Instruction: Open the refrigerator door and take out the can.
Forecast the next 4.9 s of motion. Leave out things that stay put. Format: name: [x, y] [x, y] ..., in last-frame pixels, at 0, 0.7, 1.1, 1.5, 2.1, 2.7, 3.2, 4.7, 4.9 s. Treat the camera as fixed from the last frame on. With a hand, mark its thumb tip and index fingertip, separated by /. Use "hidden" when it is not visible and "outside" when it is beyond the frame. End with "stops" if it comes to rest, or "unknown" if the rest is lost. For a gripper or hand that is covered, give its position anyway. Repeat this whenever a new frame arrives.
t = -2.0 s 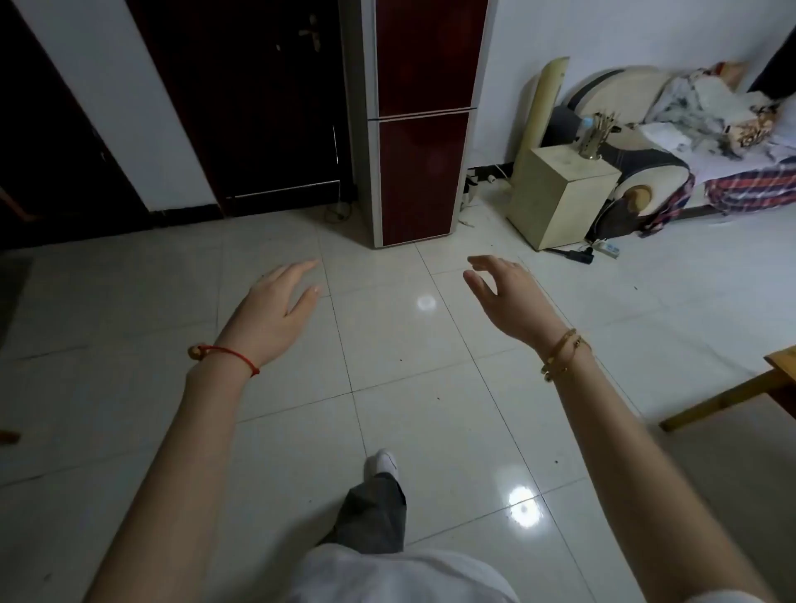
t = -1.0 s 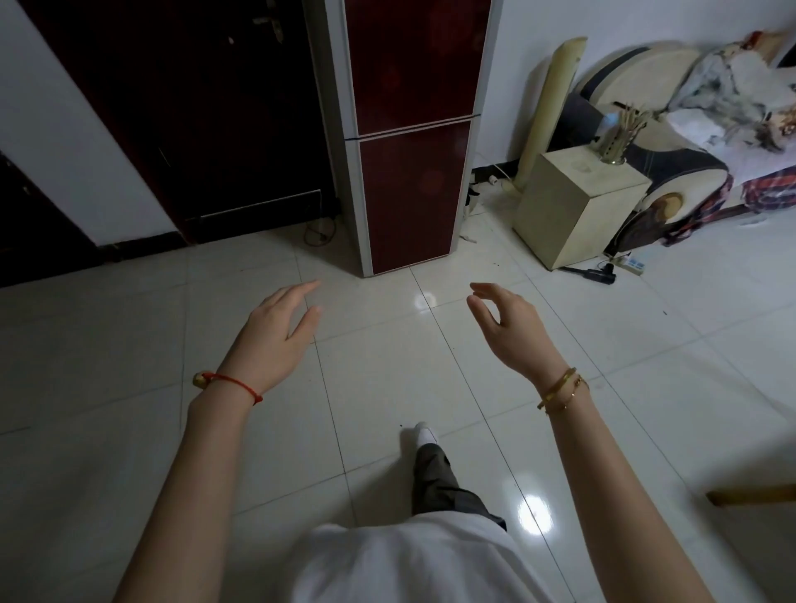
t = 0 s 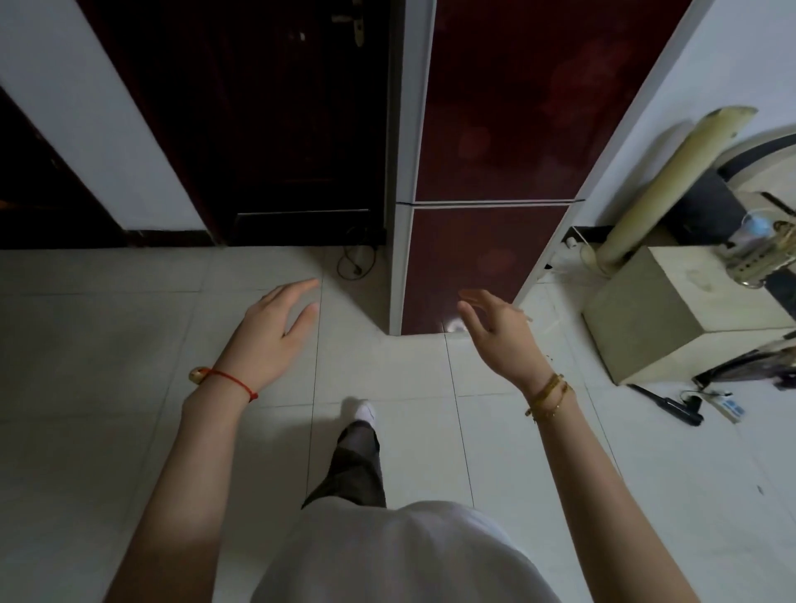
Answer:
dark red upper refrigerator door: [529, 99] [529, 99] [529, 99] [529, 99] [556, 53] [556, 80] [574, 104] [764, 158] [782, 158]
left hand: [314, 305]/[317, 278] [328, 137]/[331, 120] [368, 93]/[369, 73] [405, 71]/[396, 48] [403, 73]/[400, 56] [419, 91]/[420, 87] [449, 114]/[458, 121] [677, 162]/[696, 103] [730, 174]/[763, 109]
right hand: [460, 306]/[462, 299] [416, 170]/[421, 176] [418, 157]/[422, 165] [410, 130]/[421, 125] [402, 116]/[421, 105] [418, 130]/[436, 132] [458, 138]/[504, 128] [750, 245]/outside outside

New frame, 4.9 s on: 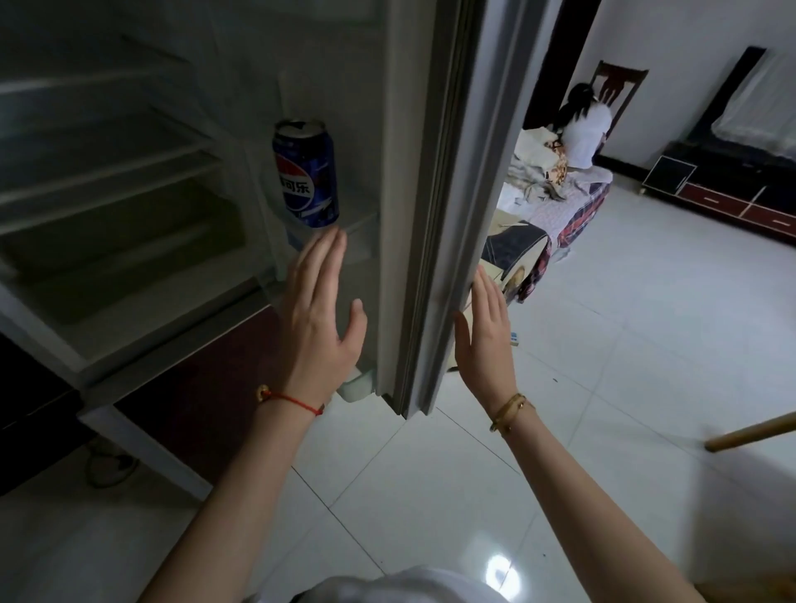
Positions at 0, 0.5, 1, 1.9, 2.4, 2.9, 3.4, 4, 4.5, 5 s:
dark red upper refrigerator door: [410, 199] [413, 162] [395, 128] [377, 103] [378, 100] [380, 93] [399, 99] [468, 126] [488, 149] [384, 184]
blue Pepsi can: [306, 174] [306, 174] [306, 174] [306, 174] [449, 112] [455, 100] [485, 119] [463, 216] [395, 289] [255, 383]
left hand: [357, 296]/[339, 235] [419, 259]/[413, 198] [443, 218]/[443, 168] [455, 156]/[452, 118] [468, 120]/[423, 85] [473, 106]/[441, 81] [514, 124]/[482, 90] [531, 211]/[492, 176] [491, 276]/[443, 246] [369, 377]/[274, 357]
right hand: [462, 309]/[475, 266] [516, 265]/[528, 222] [531, 217]/[541, 185] [515, 192]/[518, 151] [506, 188]/[504, 154] [509, 191]/[504, 155] [515, 182]/[510, 164] [535, 208]/[527, 209] [500, 268]/[506, 231] [397, 338]/[401, 280]

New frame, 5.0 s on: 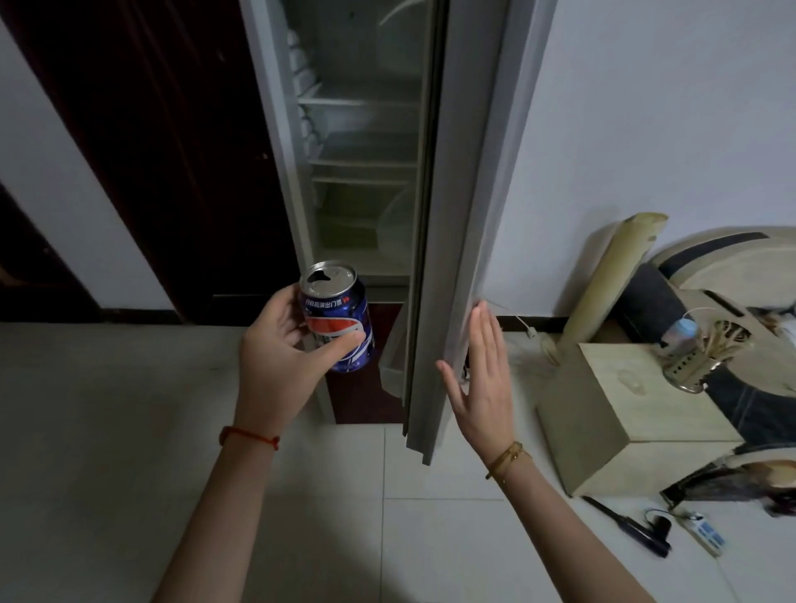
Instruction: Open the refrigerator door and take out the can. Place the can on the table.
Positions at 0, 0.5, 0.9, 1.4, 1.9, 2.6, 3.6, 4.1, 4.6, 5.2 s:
dark red upper refrigerator door: [466, 211] [347, 188] [330, 159] [327, 120] [331, 113] [314, 131] [314, 131] hidden hidden hidden
blue Pepsi can: [336, 317] [223, 301] [213, 279] [216, 232] [231, 208] [256, 217] [321, 389] outside hidden hidden
left hand: [361, 341]/[319, 286] [226, 316]/[192, 268] [211, 289]/[182, 249] [222, 235]/[198, 204] [236, 211]/[215, 181] [247, 223]/[243, 188] [285, 391]/[328, 360] outside unknown
right hand: [442, 355]/[477, 312] [313, 301]/[342, 257] [294, 273]/[299, 226] [288, 233]/[280, 190] [292, 211]/[286, 172] [282, 240]/[274, 239] [308, 436]/[313, 419] outside unknown

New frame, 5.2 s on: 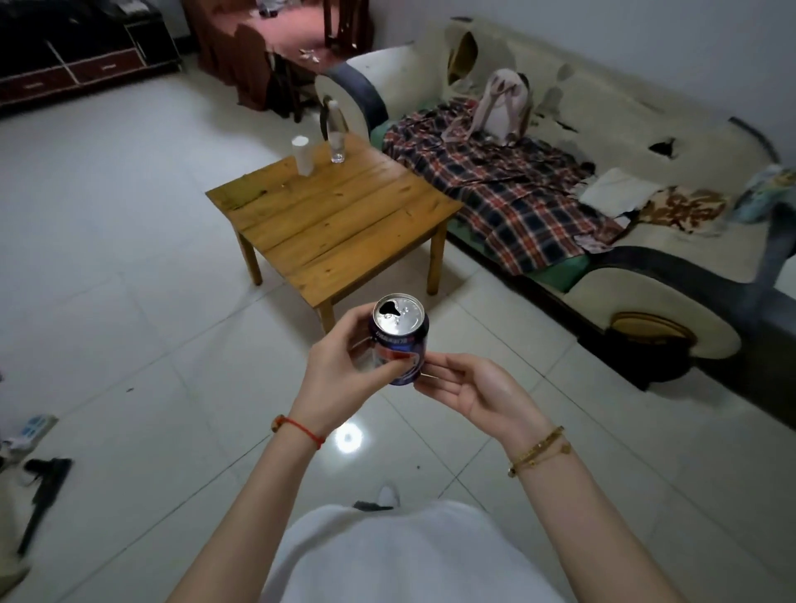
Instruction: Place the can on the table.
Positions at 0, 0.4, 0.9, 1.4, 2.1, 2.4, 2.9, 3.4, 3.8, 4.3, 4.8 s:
blue Pepsi can: [399, 338] [451, 234] [493, 140] [453, 115] [382, 97] [375, 126] [375, 167] [377, 184] stops
left hand: [412, 365]/[390, 310] [460, 250]/[445, 212] [507, 148]/[484, 125] [460, 124]/[442, 104] [388, 104]/[372, 90] [382, 131]/[366, 122] [383, 169]/[366, 166] [386, 187]/[369, 182] [384, 189]/[362, 186] [385, 164]/[372, 169] [381, 155]/[363, 150]
right hand: [440, 365]/[416, 363] [476, 268]/[460, 266] [508, 173]/[494, 178] [466, 141]/[457, 143] [396, 116]/[386, 120] [388, 144]/[378, 144] [388, 177]/[379, 172] [388, 191]/[379, 185] [393, 187]/[386, 180] [402, 156]/[394, 151] [398, 129]/[383, 125]

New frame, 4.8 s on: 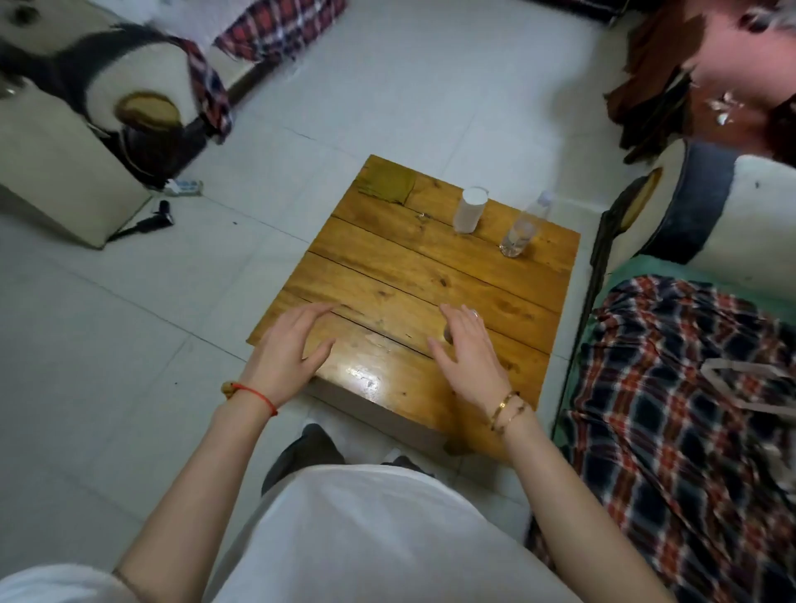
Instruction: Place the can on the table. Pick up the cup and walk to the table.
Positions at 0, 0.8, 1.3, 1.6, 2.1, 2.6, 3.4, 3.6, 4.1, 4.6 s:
left hand: [332, 339]/[331, 306] outside outside outside outside outside outside outside outside outside
right hand: [430, 334]/[443, 302] [138, 317]/[154, 282] outside outside outside outside outside outside outside outside

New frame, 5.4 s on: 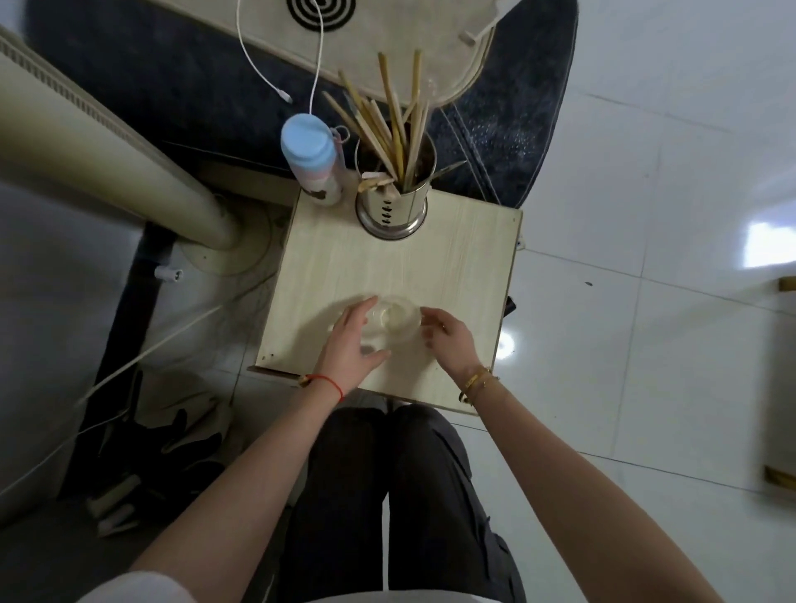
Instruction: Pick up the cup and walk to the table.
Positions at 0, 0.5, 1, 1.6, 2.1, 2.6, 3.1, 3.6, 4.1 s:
clear plastic cup: [394, 320] [398, 318] [428, 365] outside outside outside outside outside outside
left hand: [389, 351]/[375, 297] [402, 344]/[380, 300] [435, 426]/[420, 343] outside outside outside unknown
right hand: [436, 335]/[419, 316] [429, 324]/[411, 318] [483, 414]/[447, 395] outside outside outside outside outside outside

